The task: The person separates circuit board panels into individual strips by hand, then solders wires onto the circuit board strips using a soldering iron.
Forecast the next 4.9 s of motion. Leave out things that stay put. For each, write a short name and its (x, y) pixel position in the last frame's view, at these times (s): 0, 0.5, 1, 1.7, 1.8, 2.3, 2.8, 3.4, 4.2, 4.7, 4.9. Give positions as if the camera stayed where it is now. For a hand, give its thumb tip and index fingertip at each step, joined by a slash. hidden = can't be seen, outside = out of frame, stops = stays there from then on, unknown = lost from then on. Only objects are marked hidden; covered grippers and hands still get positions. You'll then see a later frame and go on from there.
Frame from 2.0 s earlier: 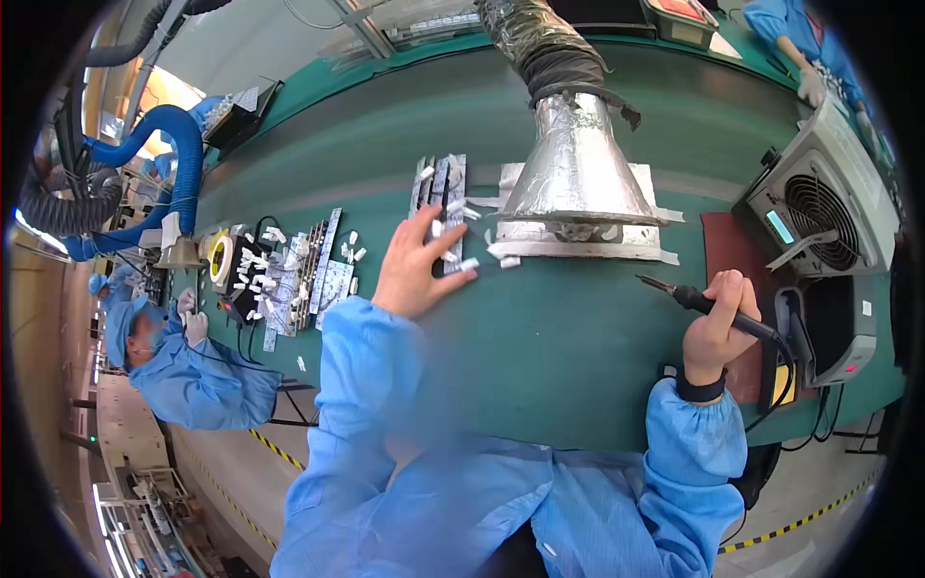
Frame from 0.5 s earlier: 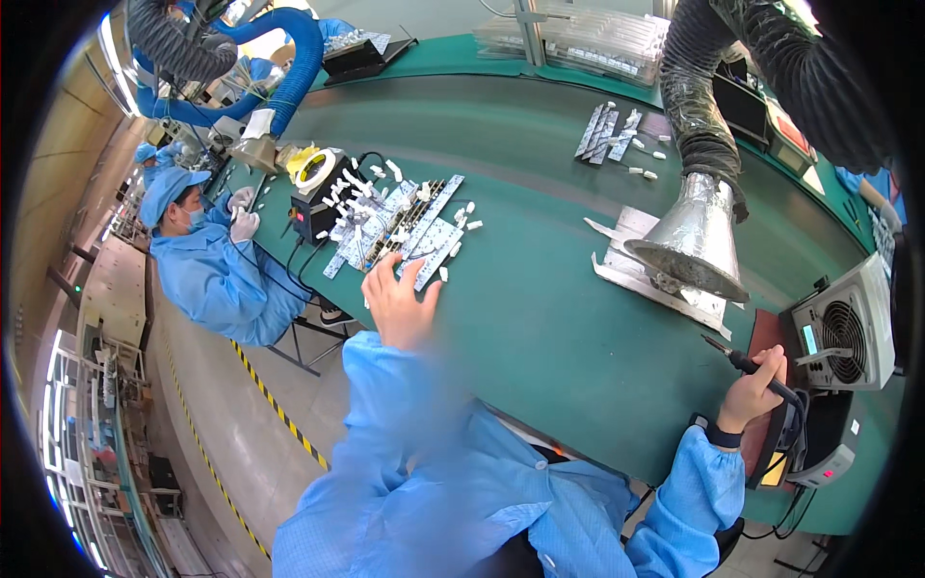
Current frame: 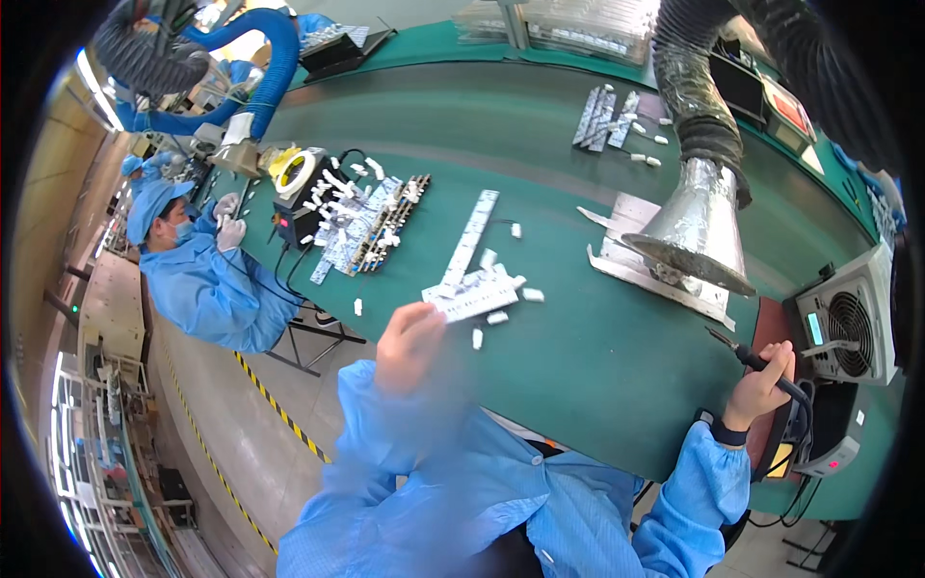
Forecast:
black soldering iron: (760, 364) (754, 365) (754, 364) (753, 363) (757, 366) (741, 379) (711, 385) (707, 383) (708, 383) (715, 391) (707, 389)
rectangular circuit board panel with wired connectors: (476, 296) (503, 299) (503, 299) (511, 298) (531, 299) (621, 333) stops
long circuit board strip with three wires: (470, 241) (528, 249) (492, 219) (435, 224) stops
left hand: (438, 328)/(438, 317) (470, 298)/(456, 278) (454, 247)/(451, 232) (490, 296)/(479, 266) (513, 302)/(510, 273) (621, 320)/(630, 290) (622, 336)/(627, 304) stops
right hand: (784, 346)/(765, 359) (785, 346)/(766, 359) (783, 346)/(765, 356) (781, 344)/(764, 352) (785, 347)/(767, 356) (771, 361)/(746, 377) (737, 385)/(718, 385) (732, 383)/(716, 384) (733, 383)/(715, 385) (743, 392)/(724, 393) (733, 385)/(715, 388)

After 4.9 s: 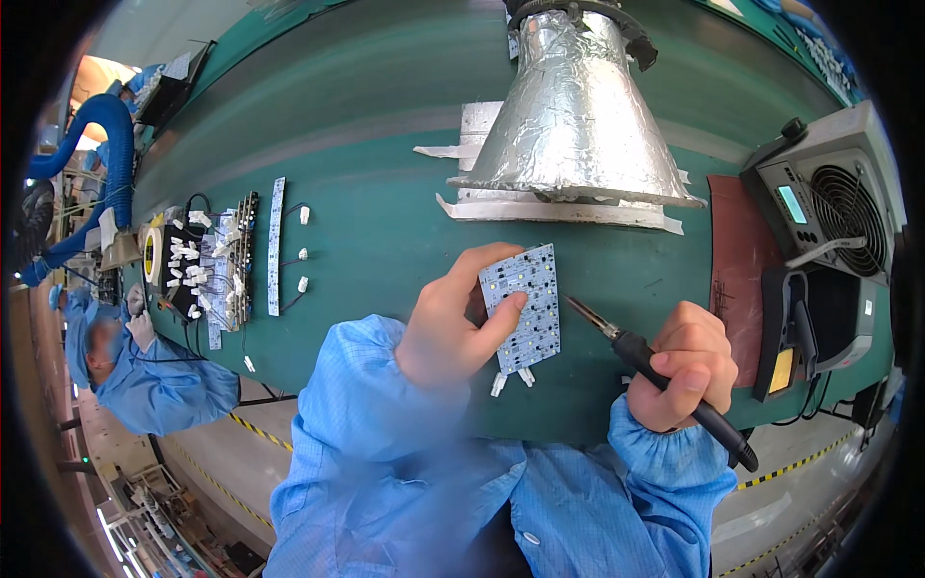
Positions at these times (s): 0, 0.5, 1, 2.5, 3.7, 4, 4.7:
black soldering iron: (653, 367) (644, 363) (644, 363) (637, 372) (631, 374) (629, 369) (629, 366)
rectangular circuit board panel with wired connectors: (522, 308) hidden hidden hidden (504, 287) stops
right hand: (693, 363)/(668, 355) (678, 358)/(657, 355) (682, 355)/(658, 355) (661, 356)/(652, 367) (645, 357)/(641, 367) stops

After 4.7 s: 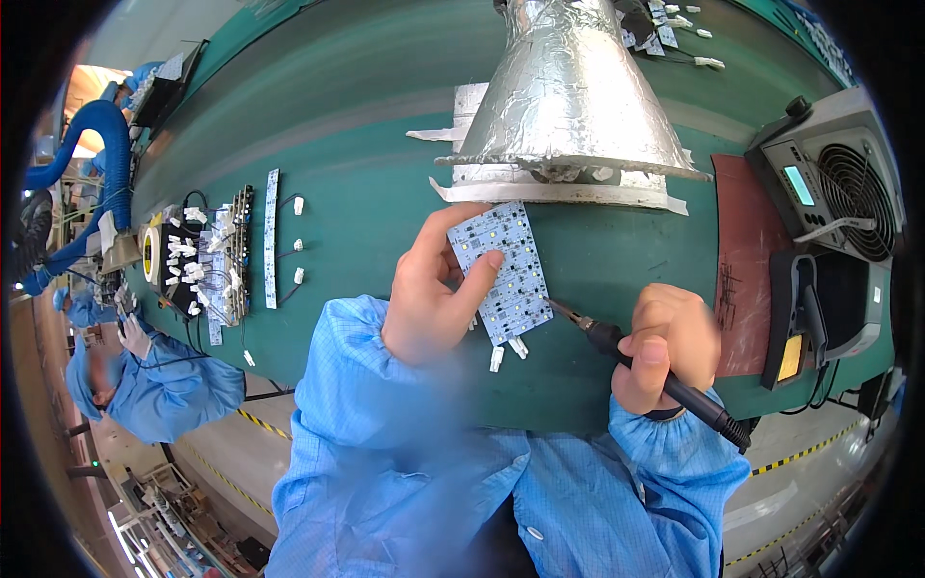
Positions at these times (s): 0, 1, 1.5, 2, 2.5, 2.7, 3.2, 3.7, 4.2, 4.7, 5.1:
black soldering iron: (632, 354) (635, 363) (630, 360) (630, 360) (645, 352) (711, 317) (764, 295) (681, 298) (795, 394) (819, 364) (814, 324)
rectangular circuit board panel with wired connectors: (503, 273) (499, 265) (497, 265) (498, 266) (495, 266) (500, 266) (519, 290) (553, 331) (537, 313) (545, 313) (544, 308)
left hand: (496, 256)/(483, 206) (486, 240)/(476, 199) (486, 242)/(476, 200) (487, 243)/(476, 201) (486, 243)/(476, 200) (493, 249)/(484, 202) (504, 296)/(495, 222) (546, 337)/(542, 287) (536, 315)/(529, 271) stops
right hand: (645, 339)/(640, 348) (648, 342)/(651, 354) (640, 338)/(640, 349) (639, 336)/(640, 348) (674, 327)/(665, 342) (773, 297)/(731, 310) (780, 328)/(765, 284) (613, 335)/(677, 284) (800, 429)/(794, 409) (829, 378)/(820, 377) (765, 382)/(765, 385)

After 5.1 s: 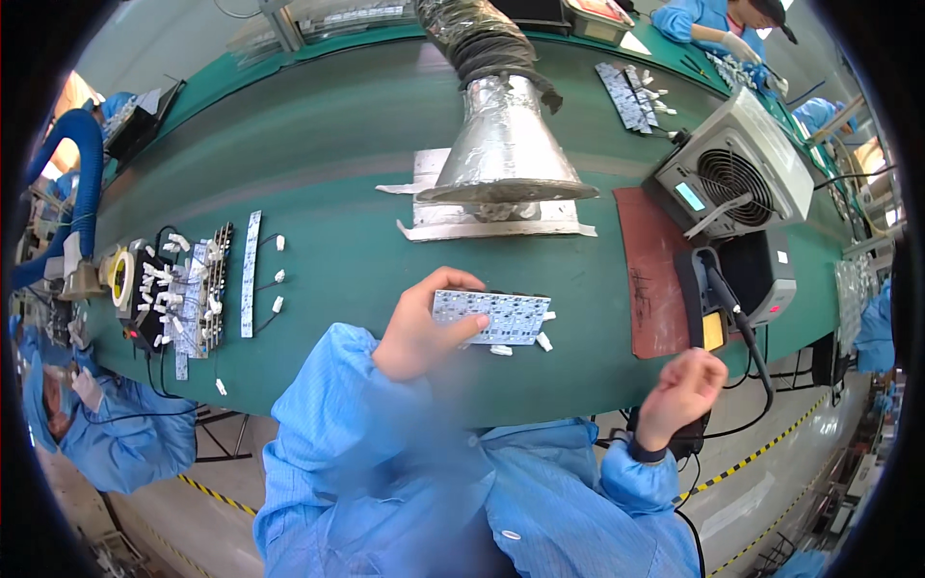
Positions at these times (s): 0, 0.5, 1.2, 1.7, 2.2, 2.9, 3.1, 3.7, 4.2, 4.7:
rectangular circuit board panel with wired connectors: (490, 318) (482, 299) (504, 296) (494, 309) (495, 309) (495, 315) (496, 318) (491, 316) stops
left hand: (483, 321)/(476, 289) (470, 295)/(469, 249) (484, 286)/(489, 269) (472, 307)/(483, 279) (475, 301)/(481, 284) (475, 315)/(483, 299) (473, 311)/(483, 295) (473, 303)/(476, 286) (468, 315)/(482, 284) (467, 309)/(475, 290)
right hand: (691, 347)/(692, 350) (519, 304)/(518, 283) (504, 299)/(509, 291) (492, 313)/(495, 293) (492, 313)/(495, 298) (483, 322)/(493, 311) (486, 323)/(492, 310) (487, 318)/(497, 311) (480, 320)/(492, 300) (482, 317)/(490, 306)

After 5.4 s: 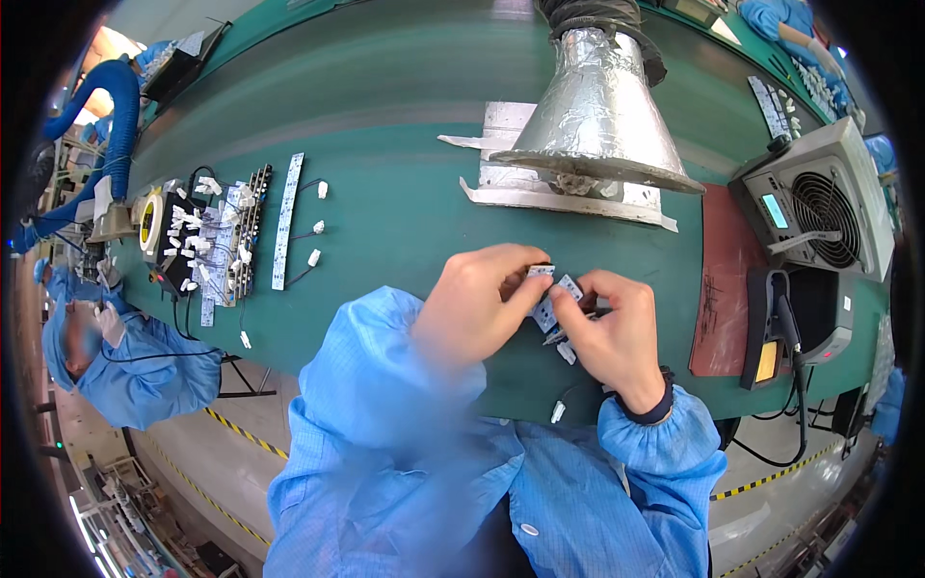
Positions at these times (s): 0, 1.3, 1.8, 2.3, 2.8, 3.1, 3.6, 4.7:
rectangular circuit board panel with wired connectors: (555, 299) (577, 316) (584, 318) (578, 330) (619, 323) (646, 331) (647, 327) (706, 270)
left hand: (538, 279)/(540, 255) (566, 328)/(564, 280) (583, 335)/(579, 289) (579, 340)/(574, 309) (648, 301)/(647, 295) (635, 323)/(658, 276) (577, 305)/(590, 287) (709, 276)/(723, 233)
right hand: (559, 290)/(569, 293) (627, 345)/(646, 308) (610, 344)/(619, 309) (605, 350)/(612, 312) (651, 314)/(605, 284) (689, 309)/(651, 269) (693, 315)/(667, 283) (705, 295)/(741, 238)

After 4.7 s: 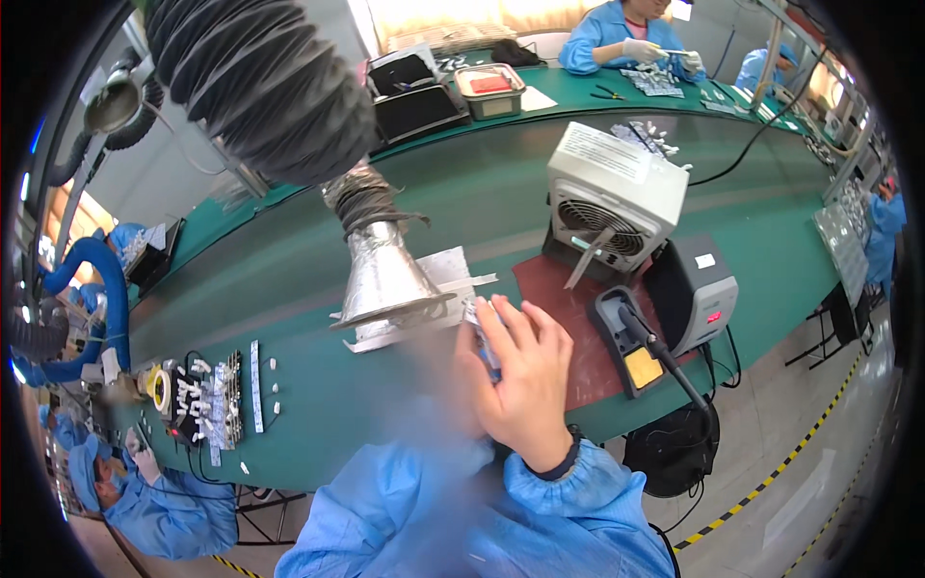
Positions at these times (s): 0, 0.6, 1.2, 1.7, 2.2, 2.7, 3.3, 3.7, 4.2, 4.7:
black soldering iron: (650, 342) (650, 342) (650, 342) (650, 342) (650, 342) (650, 342) (650, 342) (650, 342) (655, 339) (538, 395)
rectangular circuit board panel with wired connectors: (481, 337) (456, 151) (543, 136) (601, 141) hidden hidden hidden hidden hidden hidden
long circuit board strip with three wires: (256, 387) (256, 387) (256, 387) (256, 387) (256, 387) (256, 387) (254, 378) (274, 404) (425, 371) (418, 362)
left hand: (475, 341)/(492, 304) (405, 142)/(433, 135) (523, 107)/(533, 119) (542, 93)/(539, 109) (541, 74)/(543, 71) (291, 406)/(282, 396) (267, 405)/(252, 402) (282, 444)/(281, 431) (404, 402)/(407, 376) (400, 391)/(406, 361)
right hand: (469, 355)/(490, 303) (556, 415)/(559, 406) (540, 421)/(546, 430) (543, 418)/(547, 429) (548, 405)/(551, 419) (559, 419)/(558, 431) (566, 412)/(563, 421) (649, 395)/(656, 375) (702, 358)/(694, 353) (628, 396)/(609, 407)

